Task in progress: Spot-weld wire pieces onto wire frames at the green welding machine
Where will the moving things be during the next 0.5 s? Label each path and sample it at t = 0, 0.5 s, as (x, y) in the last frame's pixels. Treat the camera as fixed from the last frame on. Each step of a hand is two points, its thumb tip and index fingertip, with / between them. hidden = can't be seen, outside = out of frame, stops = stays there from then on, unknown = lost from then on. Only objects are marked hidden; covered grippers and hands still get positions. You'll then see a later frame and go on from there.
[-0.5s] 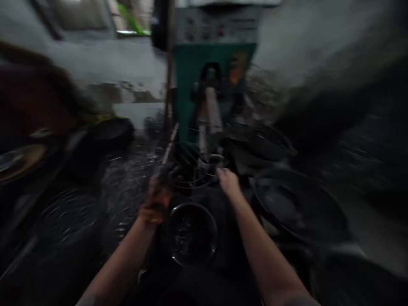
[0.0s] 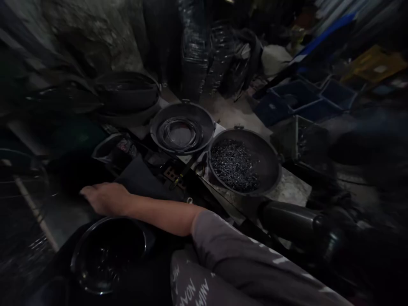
round wire rack: (35, 208) (23, 211)
right hand: (86, 201)/(77, 193) (91, 188)/(89, 187)

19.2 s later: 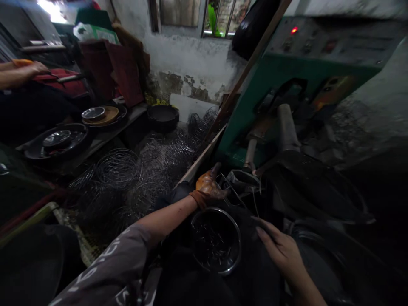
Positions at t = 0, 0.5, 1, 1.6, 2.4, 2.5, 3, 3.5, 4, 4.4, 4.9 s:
round wire rack: (240, 194) (246, 197) (242, 190) (235, 193) (244, 191) (245, 192) (243, 191) (245, 187) (251, 184) (252, 182) (253, 180)
left hand: (226, 192)/(219, 167) (237, 196)/(232, 169) (244, 199)/(233, 171) (231, 202)/(228, 175) (231, 199)/(238, 185) (231, 199)/(238, 185) (230, 196)/(234, 183) (230, 185)/(233, 182) (238, 183)/(239, 178) (240, 185)/(238, 176) (242, 180)/(241, 174)
right hand: (258, 230)/(249, 220) (269, 225)/(261, 221) (251, 192)/(246, 190) (247, 205)/(240, 199) (253, 198)/(247, 197) (256, 198)/(250, 197) (252, 194)/(246, 196) (256, 191)/(249, 192) (265, 190)/(259, 191) (265, 186)/(260, 186) (266, 184)/(261, 184)

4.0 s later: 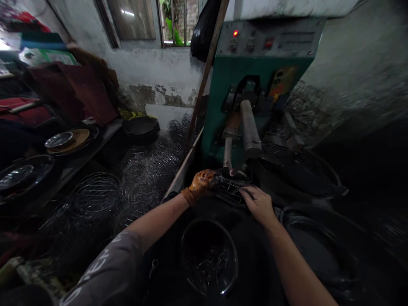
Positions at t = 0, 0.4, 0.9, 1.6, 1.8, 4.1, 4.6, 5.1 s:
left hand: (218, 187)/(219, 181) (221, 187)/(218, 179) (222, 182)/(220, 176) (222, 181)/(222, 175) (222, 182)/(221, 176) (219, 181)/(220, 173) (199, 183)/(199, 180) (209, 180)/(207, 162)
right hand: (242, 190)/(238, 191) (242, 185)/(238, 186) (243, 183)/(239, 183) (243, 184)/(239, 184) (243, 184)/(239, 184) (246, 201)/(253, 190) (253, 191)/(252, 183) (255, 187)/(253, 181)

